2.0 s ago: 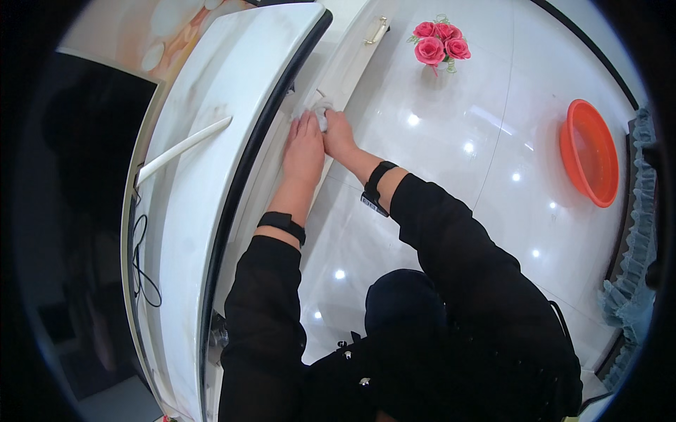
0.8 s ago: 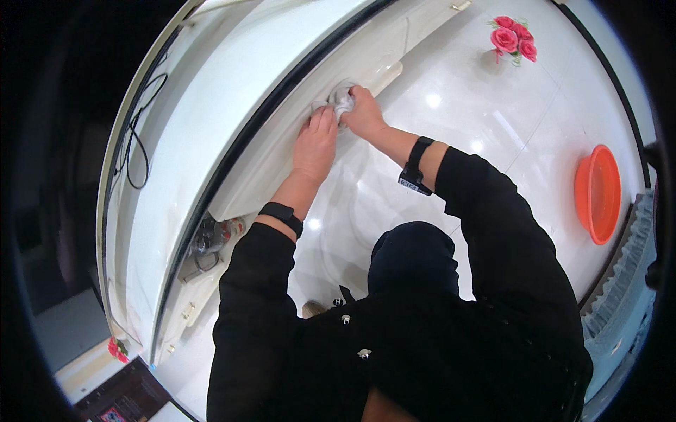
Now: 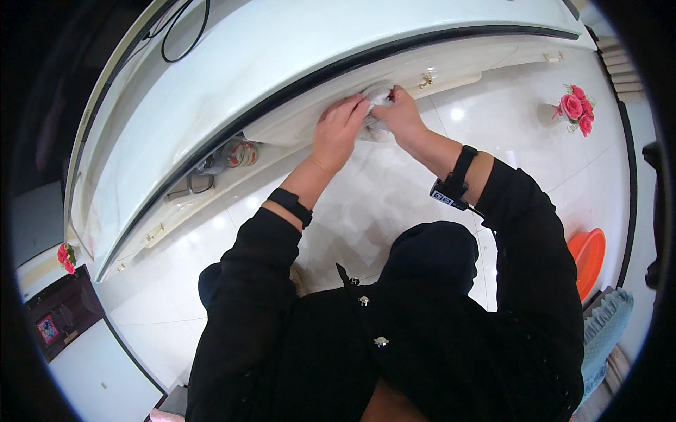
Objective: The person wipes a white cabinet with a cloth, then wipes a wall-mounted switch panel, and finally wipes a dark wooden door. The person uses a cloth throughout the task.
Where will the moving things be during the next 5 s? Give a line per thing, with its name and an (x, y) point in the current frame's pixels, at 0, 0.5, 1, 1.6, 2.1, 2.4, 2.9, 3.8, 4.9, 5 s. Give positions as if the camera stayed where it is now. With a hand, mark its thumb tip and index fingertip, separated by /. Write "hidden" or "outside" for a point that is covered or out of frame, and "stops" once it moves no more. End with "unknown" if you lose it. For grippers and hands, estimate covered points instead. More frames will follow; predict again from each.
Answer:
white cloth: (375, 103) (335, 130) (347, 127) (351, 127) (378, 117) (397, 114) (411, 105) (482, 66) (485, 71) (484, 71)
left hand: (356, 119)/(368, 101) (315, 140)/(325, 122) (335, 136)/(341, 115) (338, 133)/(327, 140) (366, 112)/(369, 105) (387, 106)/(389, 101) (398, 105)/(395, 100) (464, 93)/(462, 72) (462, 88)/(475, 74) (464, 88)/(475, 74)
right hand: (368, 108)/(375, 93) (328, 126)/(334, 115) (343, 121)/(347, 113) (354, 118)/(357, 109) (384, 108)/(386, 100) (400, 99)/(402, 95) (416, 96)/(416, 88) (488, 68)/(498, 61) (464, 73)/(482, 70) (464, 73)/(482, 70)

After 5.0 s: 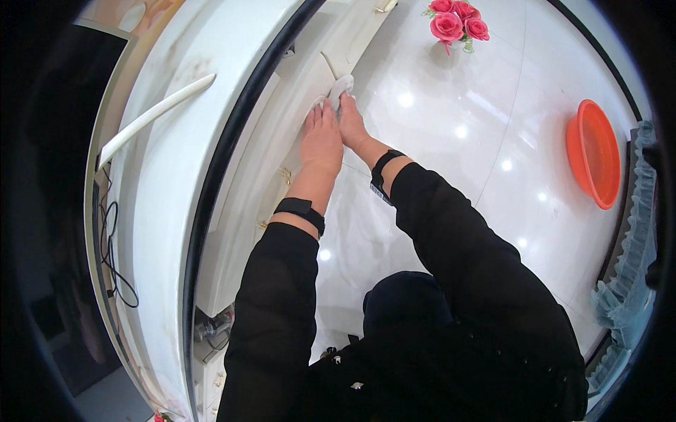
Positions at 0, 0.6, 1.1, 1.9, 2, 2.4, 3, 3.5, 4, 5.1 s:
white cloth: (337, 92) (332, 114) (316, 150) (293, 105) (278, 126) (267, 171) (232, 255) (223, 291) (247, 275) (230, 269)
left hand: (331, 130)/(330, 106) (331, 147)/(326, 128) (322, 179)/(314, 157) (307, 164)/(291, 135) (305, 170)/(290, 144) (298, 207)/(280, 184) (261, 277)/(246, 262) (245, 312)/(242, 304) (266, 298)/(266, 293) (229, 284)/(210, 272)
right hand: (324, 112)/(339, 89) (321, 130)/(333, 109) (309, 159)/(316, 138) (288, 136)/(275, 117) (284, 145)/(270, 125) (283, 176)/(257, 172) (249, 252)/(224, 259) (242, 295)/(222, 304) (266, 285)/(250, 289) (224, 253)/(206, 249)

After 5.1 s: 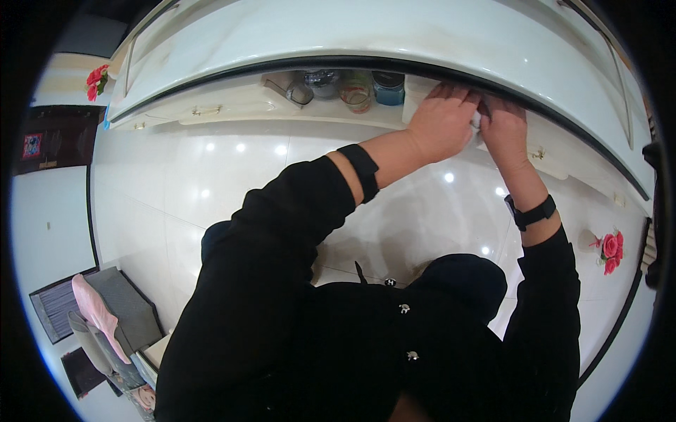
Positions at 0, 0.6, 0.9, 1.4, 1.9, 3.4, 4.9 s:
white cloth: (477, 119) (510, 131) (455, 128) (465, 137) (502, 181) hidden (31, 170)
left hand: (466, 121)/(479, 100) (494, 126)/(500, 113) (448, 126)/(463, 100) (457, 130)/(468, 112) (488, 174)/(505, 166) unknown
right hand: (482, 107)/(483, 87) (497, 130)/(504, 106) (460, 120)/(462, 101) (473, 132)/(474, 110) (504, 189)/(512, 164) unknown

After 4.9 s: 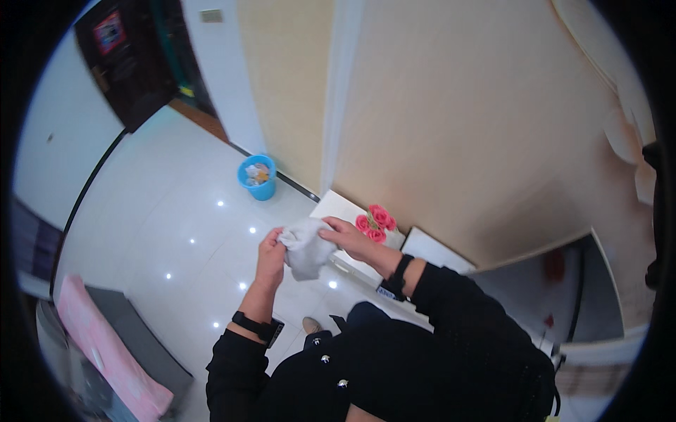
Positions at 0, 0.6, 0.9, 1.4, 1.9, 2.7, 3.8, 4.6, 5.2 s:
white cloth: (306, 247) (295, 170) (296, 139) (275, 119) (268, 107) (228, 50) (257, 25) (235, 30) (254, 31)
left hand: (289, 240)/(293, 229) (278, 165)/(279, 156) (276, 129)/(288, 131) (262, 110)/(270, 110) (258, 102)/(260, 100) (225, 52)/(227, 47) (250, 29)/(253, 19) (232, 37)/(234, 28) (249, 36)/(253, 26)
right hand: (320, 234)/(314, 226) (301, 162)/(301, 155) (303, 133)/(306, 130) (284, 115)/(275, 122) (275, 102)/(275, 105) (225, 46)/(239, 40) (256, 37)/(259, 23) (231, 37)/(234, 28) (252, 40)/(256, 27)

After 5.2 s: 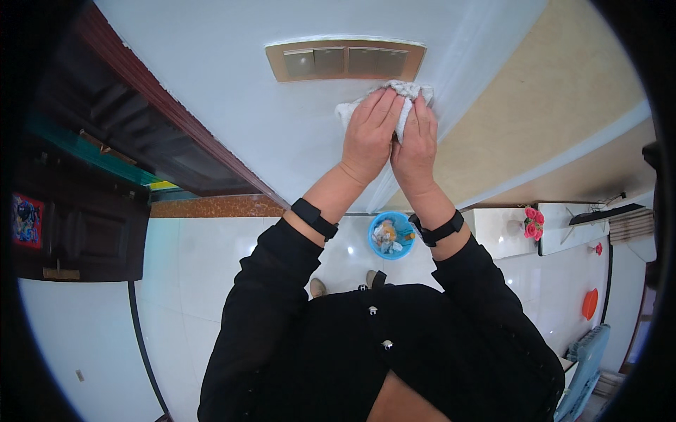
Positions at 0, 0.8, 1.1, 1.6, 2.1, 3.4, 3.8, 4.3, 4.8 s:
white cloth: (399, 108) (288, 126) (324, 131) (360, 141) (412, 144) (407, 133) (401, 137) (403, 137) (457, 80)
left hand: (392, 122)/(399, 99) (289, 141)/(277, 122) (325, 145)/(321, 127) (354, 161)/(357, 138) (406, 164)/(413, 134) (398, 151)/(406, 126) (394, 153)/(401, 129) (394, 157)/(401, 132) (446, 108)/(473, 70)
right hand: (393, 125)/(406, 98) (297, 149)/(289, 126) (335, 153)/(329, 129) (362, 165)/(365, 140) (409, 162)/(425, 138) (403, 153)/(415, 130) (399, 155)/(408, 132) (401, 156)/(411, 134) (453, 103)/(488, 70)

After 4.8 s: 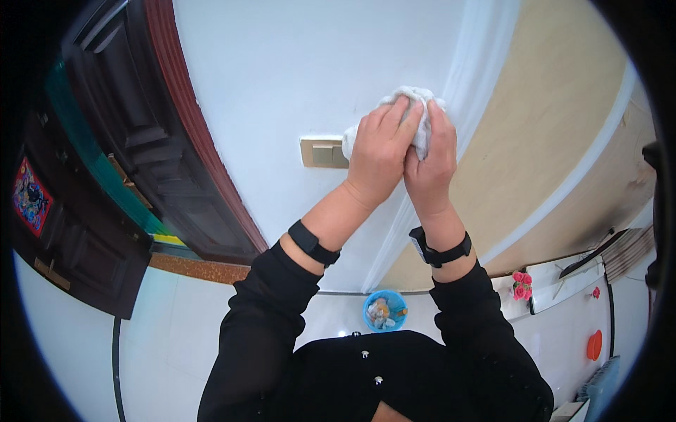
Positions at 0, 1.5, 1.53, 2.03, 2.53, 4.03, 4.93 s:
white cloth: (410, 118) (392, 185) (393, 180) (403, 85) (397, 88) (426, 105) (345, 244)
left hand: (407, 137)/(416, 109) (377, 198)/(390, 174) (379, 197)/(394, 172) (388, 106)/(400, 83) (386, 102)/(397, 81) (413, 115)/(427, 98) (332, 245)/(333, 219)
right hand: (412, 136)/(424, 108) (391, 196)/(389, 170) (395, 195)/(394, 167) (404, 108)/(409, 81) (399, 105)/(408, 78) (427, 115)/(431, 104) (361, 229)/(349, 217)

